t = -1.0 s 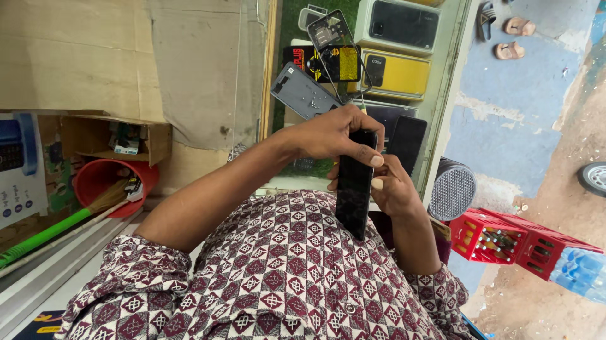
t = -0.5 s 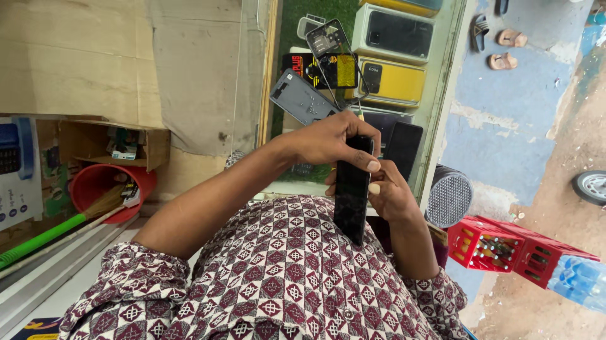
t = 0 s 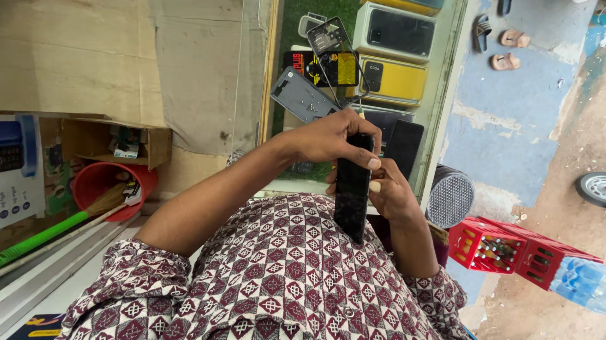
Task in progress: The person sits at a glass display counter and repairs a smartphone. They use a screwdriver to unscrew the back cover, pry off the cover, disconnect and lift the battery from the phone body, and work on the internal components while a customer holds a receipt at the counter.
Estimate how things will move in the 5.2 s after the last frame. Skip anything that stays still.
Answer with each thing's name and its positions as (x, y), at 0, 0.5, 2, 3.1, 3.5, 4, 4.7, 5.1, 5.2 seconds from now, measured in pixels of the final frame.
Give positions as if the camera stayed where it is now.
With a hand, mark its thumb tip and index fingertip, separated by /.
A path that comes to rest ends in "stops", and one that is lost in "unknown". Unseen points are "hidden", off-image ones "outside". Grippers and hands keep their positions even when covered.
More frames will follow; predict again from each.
black smartphone with open back: (353, 189) (353, 188) (352, 187) (352, 187) (353, 174) (362, 168) (372, 186) (372, 176) (368, 168)
left hand: (374, 167)/(369, 163) (374, 167)/(368, 163) (374, 163)/(368, 161) (373, 161)/(367, 160) (375, 147)/(364, 147) (355, 113)/(360, 105) (316, 138)/(317, 140) (324, 141)/(330, 140) (330, 135)/(334, 133)
right hand: (372, 178)/(342, 164) (373, 180)/(341, 163) (373, 180)/(340, 162) (371, 180)/(340, 164) (379, 172)/(335, 159) (400, 152)/(340, 138) (417, 176)/(347, 149) (410, 174)/(352, 140) (405, 162)/(351, 132)

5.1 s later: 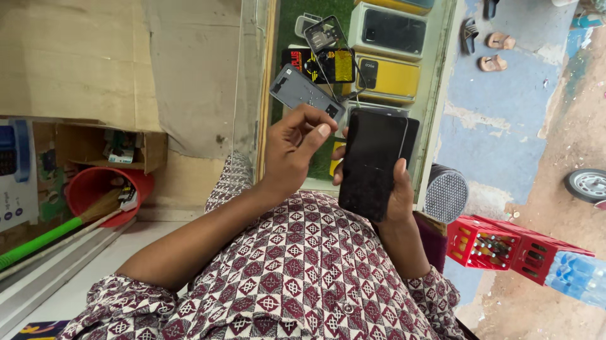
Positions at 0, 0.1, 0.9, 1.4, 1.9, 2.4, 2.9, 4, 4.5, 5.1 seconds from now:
black smartphone with open back: (372, 165) (368, 158) (401, 165) (410, 169) (370, 154) (335, 165) (312, 168) (356, 145) (345, 123) (337, 126)
left hand: (326, 130)/(331, 130) (330, 126)/(335, 125) (354, 138)/(357, 131) (364, 134)/(368, 129) (350, 147)/(363, 123) (320, 144)/(341, 139) (282, 143)/(327, 135) (336, 137)/(346, 152) (310, 102)/(358, 107) (296, 102)/(351, 91)
right hand: (409, 161)/(351, 132) (404, 150)/(350, 125) (457, 162)/(367, 126) (468, 185)/(374, 130) (365, 153)/(379, 111) (364, 178)/(392, 132) unknown

